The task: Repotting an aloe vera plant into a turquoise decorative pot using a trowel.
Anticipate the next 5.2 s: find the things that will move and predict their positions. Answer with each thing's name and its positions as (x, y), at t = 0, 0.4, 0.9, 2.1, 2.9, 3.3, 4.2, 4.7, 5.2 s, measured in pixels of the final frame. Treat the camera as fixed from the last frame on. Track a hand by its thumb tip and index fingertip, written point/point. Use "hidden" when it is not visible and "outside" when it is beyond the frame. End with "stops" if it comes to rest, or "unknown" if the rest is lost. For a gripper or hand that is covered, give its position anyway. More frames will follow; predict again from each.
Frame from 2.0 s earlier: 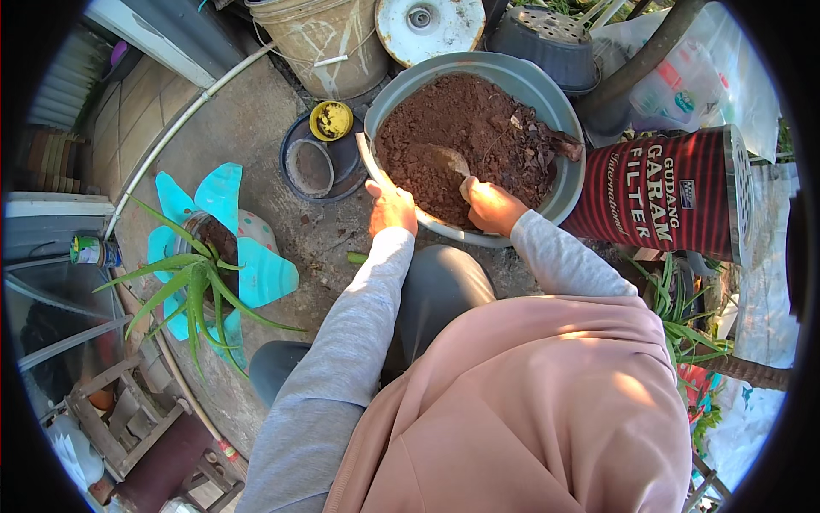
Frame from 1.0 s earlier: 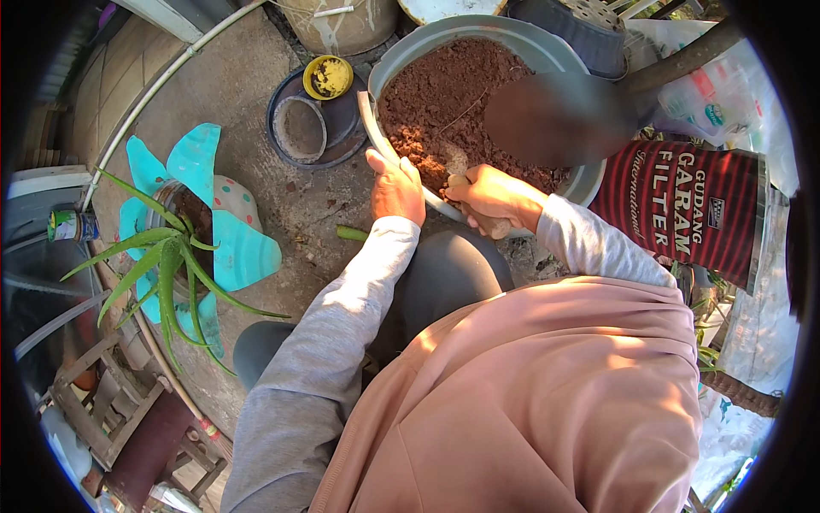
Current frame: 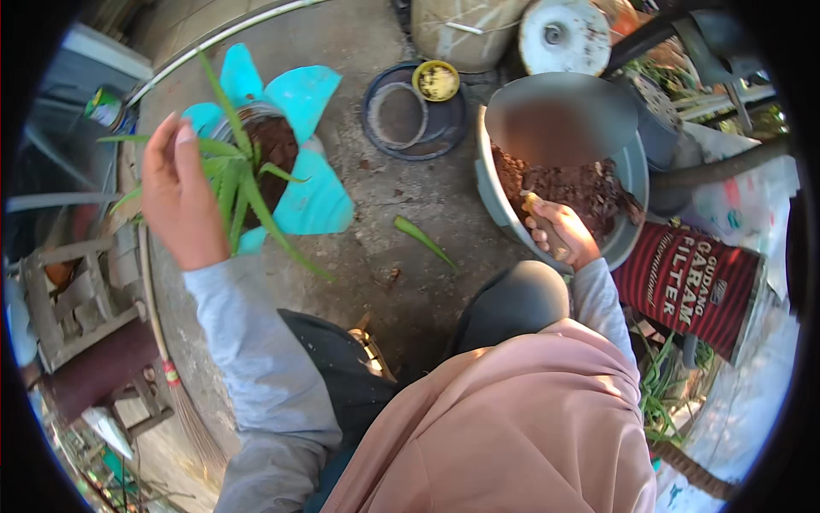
wooden-handled trowel: (530, 201) (568, 195) (410, 131) (263, 129) (262, 150) (246, 134) (264, 114) (406, 116) (592, 166)
left hand: (187, 128)/(179, 117) (258, 163)/(228, 155) (238, 195)/(238, 178) (248, 201)/(243, 182) (248, 200)/(242, 184) (243, 198)/(238, 182) (237, 192)/(223, 180) (319, 107)/(320, 101) (448, 210)/(435, 172)
right hand: (543, 206)/(537, 211) (582, 208)/(572, 207) (436, 147)/(429, 151) (286, 167)/(291, 137) (292, 159)/(300, 154) (279, 136)/(285, 134) (335, 107)/(297, 105) (491, 164)/(448, 136) (595, 214)/(600, 183)

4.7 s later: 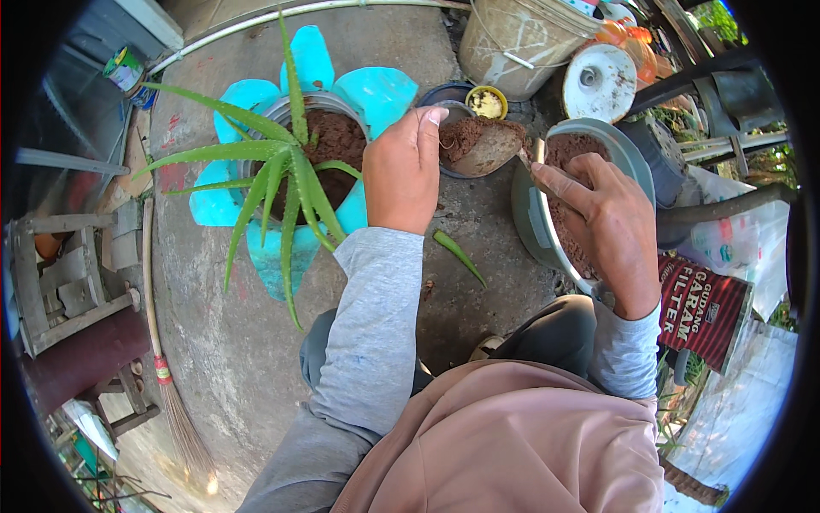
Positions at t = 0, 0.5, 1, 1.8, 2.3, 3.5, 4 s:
wooden-handled trowel: (512, 145) (614, 201) (602, 185) (584, 181) (590, 189) (570, 231) (554, 224)
left hand: (435, 117)/(425, 110) (501, 229)/(489, 193) (535, 233)/(509, 188) (544, 224)/(517, 173) stops
right hand: (576, 198)/(549, 170) (613, 241)/(620, 215) (580, 205)/(586, 203) (573, 207)/(578, 201) (597, 225)/(597, 207) (566, 258)/(570, 255) (548, 210)/(549, 218)

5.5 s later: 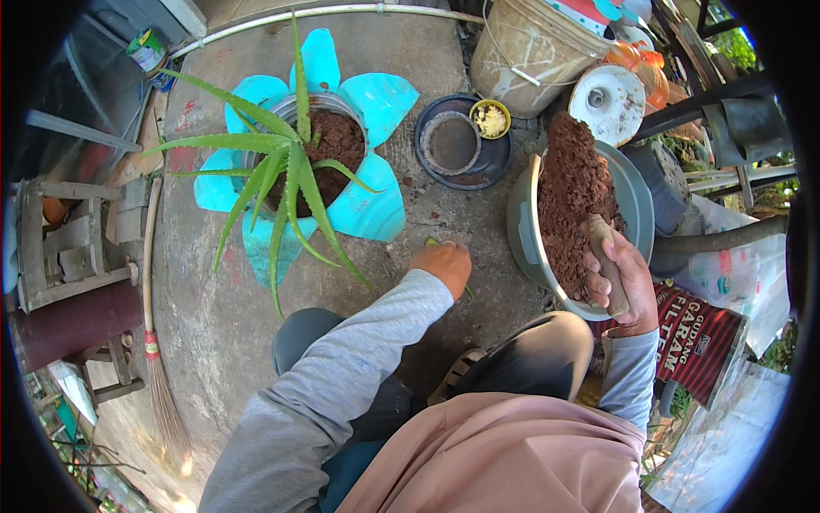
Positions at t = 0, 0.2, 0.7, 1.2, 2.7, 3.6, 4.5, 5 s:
wooden-handled trowel: (587, 212) (483, 164) (356, 114) (335, 134) (330, 101) (325, 132) (581, 247) (582, 257)
left hand: (458, 276)/(453, 251) (459, 280)/(456, 274) (455, 298)/(448, 292) (474, 286)/(466, 280) (489, 297)/(482, 288) (465, 306)/(459, 297) (481, 329)/(482, 318) (441, 359)/(448, 339)
right hand: (605, 236)/(587, 224) (514, 188)/(494, 184) (367, 169)/(379, 146) (371, 174)/(368, 150) (367, 118)/(372, 120) (354, 127)/(358, 126) (587, 275)/(585, 268) (437, 205)/(433, 198)

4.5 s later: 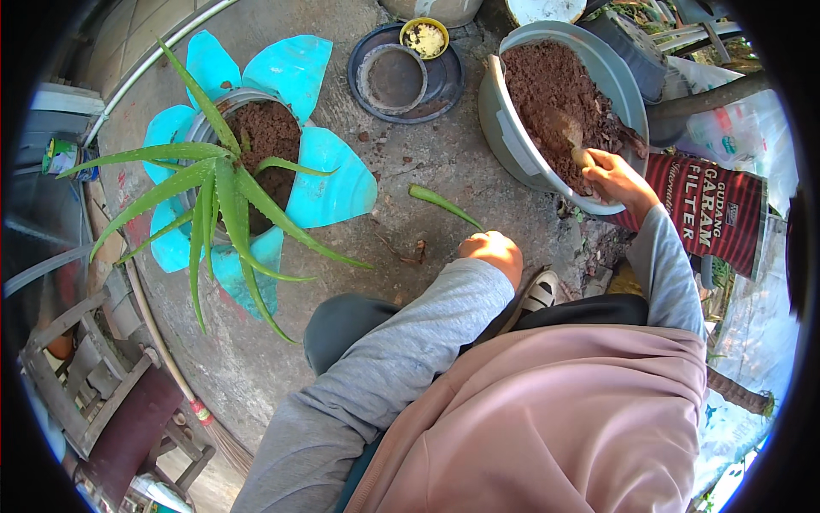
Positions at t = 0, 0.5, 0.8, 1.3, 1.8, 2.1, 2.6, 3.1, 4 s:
turquoise flower-shaped pot: (246, 167) (246, 167) (246, 167) (246, 167) (246, 167) (246, 167) (246, 167) (246, 167) (243, 203)
aloe vera plant: (228, 158) (228, 158) (228, 158) (228, 158) (228, 158) (228, 158) (228, 158) (228, 158) (226, 218)
brown soil clump: (364, 136) (364, 136) (361, 166) (314, 74) hidden hidden hidden hidden hidden
left hand: (499, 265)/(496, 252) (472, 326)/(471, 301) (475, 327)/(470, 287) (471, 334)/(466, 288) (462, 346)/(456, 303) (463, 343)/(456, 301) (459, 338)/(443, 284) (171, 284)/(167, 290) (310, 321)/(316, 298)
right hand: (590, 170)/(585, 162) (400, 152)/(393, 146) (364, 179)/(358, 173) (360, 66)/(358, 48) (365, 130)/(361, 124) (373, 87)/(370, 75) (386, 81)/(380, 77) (380, 228)/(376, 222) (323, 144)/(307, 126)

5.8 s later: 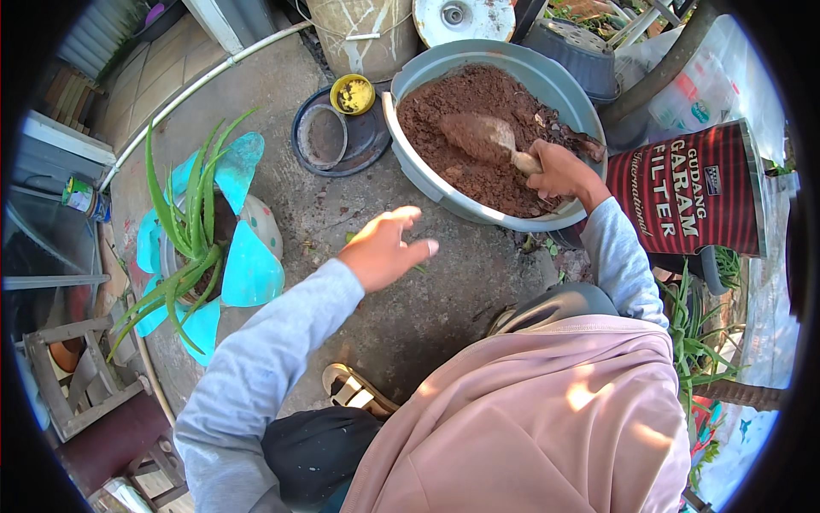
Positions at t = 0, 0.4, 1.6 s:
wooden-handled trowel: (505, 147) (513, 95) (476, 120)
left hand: (435, 249)/(414, 215) (438, 194)/(405, 135) (436, 198)/(411, 141)
right hand: (530, 184)/(535, 170) (526, 125)/(531, 115) (465, 154)/(471, 156)

